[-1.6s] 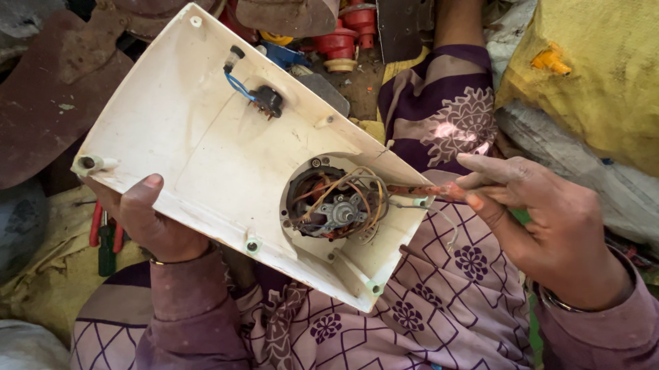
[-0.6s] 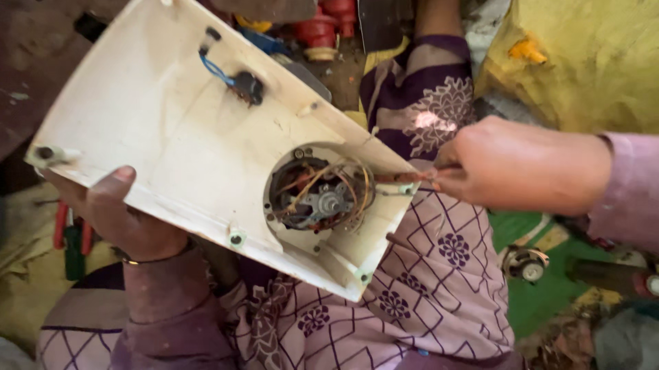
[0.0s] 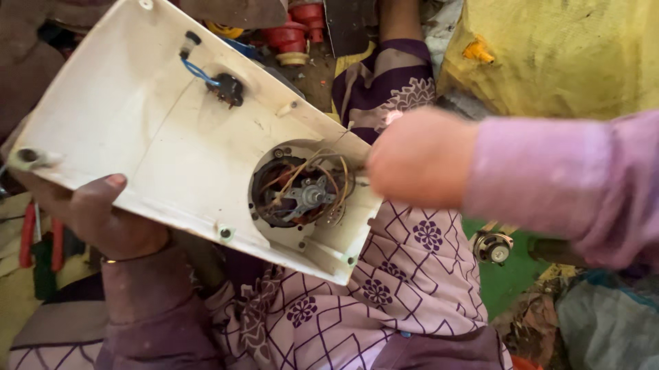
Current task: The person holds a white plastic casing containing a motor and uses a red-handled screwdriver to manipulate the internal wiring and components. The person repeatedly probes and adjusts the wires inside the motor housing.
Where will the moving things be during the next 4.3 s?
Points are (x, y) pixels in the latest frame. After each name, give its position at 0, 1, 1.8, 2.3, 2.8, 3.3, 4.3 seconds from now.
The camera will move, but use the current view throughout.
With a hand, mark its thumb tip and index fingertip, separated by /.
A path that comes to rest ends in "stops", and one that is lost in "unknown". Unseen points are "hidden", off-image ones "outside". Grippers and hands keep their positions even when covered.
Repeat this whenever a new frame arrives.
white plastic casing with motor: (194, 150) (214, 148) (215, 146) (214, 142) (219, 142) (219, 140) (218, 146)
long red-handled screwdriver: (362, 166) (370, 158) (390, 148) (378, 156) (380, 149) (373, 159) (383, 163)
left hand: (111, 184)/(40, 136) (118, 167)/(68, 111) (116, 165)/(61, 107) (118, 162)/(65, 107) (124, 161)/(71, 104) (125, 159)/(69, 99) (121, 162)/(65, 107)
right hand: (395, 185)/(396, 188) (367, 156)/(388, 135) (401, 156)/(415, 144) (398, 156)/(409, 148) (404, 147)/(405, 140) (416, 160)/(394, 148) (387, 171)/(396, 150)

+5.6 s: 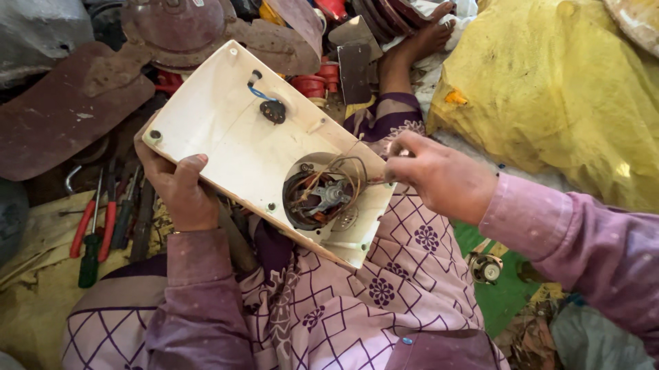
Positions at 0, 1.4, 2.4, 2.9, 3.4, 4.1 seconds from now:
long red-handled screwdriver: (381, 178) (388, 162) (399, 161) (401, 175) (390, 174) (379, 170)
right hand: (394, 180)/(390, 167) (392, 173)/(388, 151) (413, 164)/(421, 153) (405, 172)/(428, 169) (400, 171)/(417, 163) (398, 178)/(389, 159)

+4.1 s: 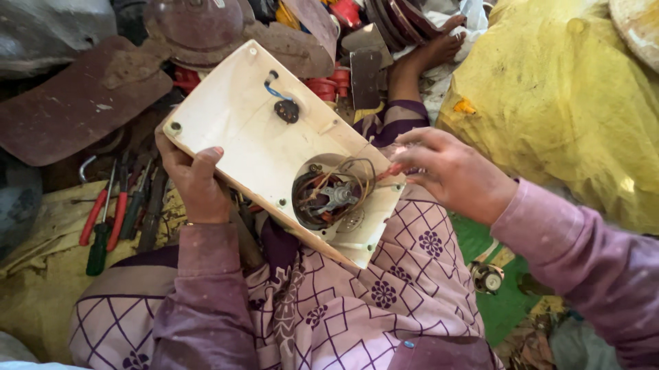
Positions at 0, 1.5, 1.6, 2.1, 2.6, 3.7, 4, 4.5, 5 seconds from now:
long red-handled screwdriver: (391, 172) (385, 177) (397, 170) (400, 174) (386, 178) (396, 172) (400, 175) (401, 172) (431, 167)
right hand: (410, 181)/(402, 162) (416, 188)/(388, 173) (411, 181)/(403, 154) (416, 173)/(422, 165) (405, 180)/(385, 173) (405, 175)/(392, 168) (412, 176)/(409, 164) (414, 175)/(405, 160) (470, 176)/(457, 157)

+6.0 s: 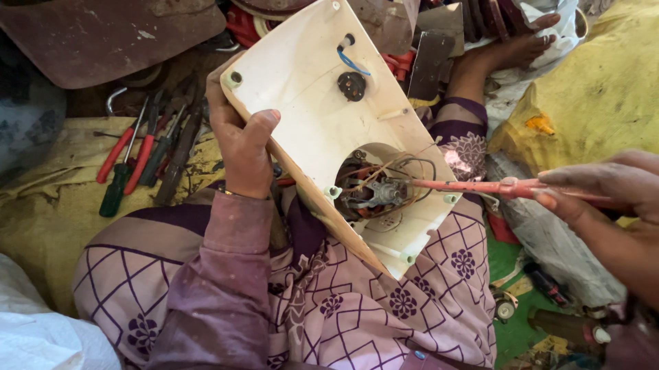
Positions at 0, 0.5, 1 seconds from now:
white plastic casing with motor: (338, 137) (330, 136) (327, 123)
long red-handled screwdriver: (505, 188) (490, 173) (487, 173)
left hand: (268, 115)/(244, 66) (273, 96)/(249, 72) (282, 98)/(254, 65)
right hand: (548, 201)/(542, 184) (539, 178)/(535, 170) (552, 178)/(501, 168)

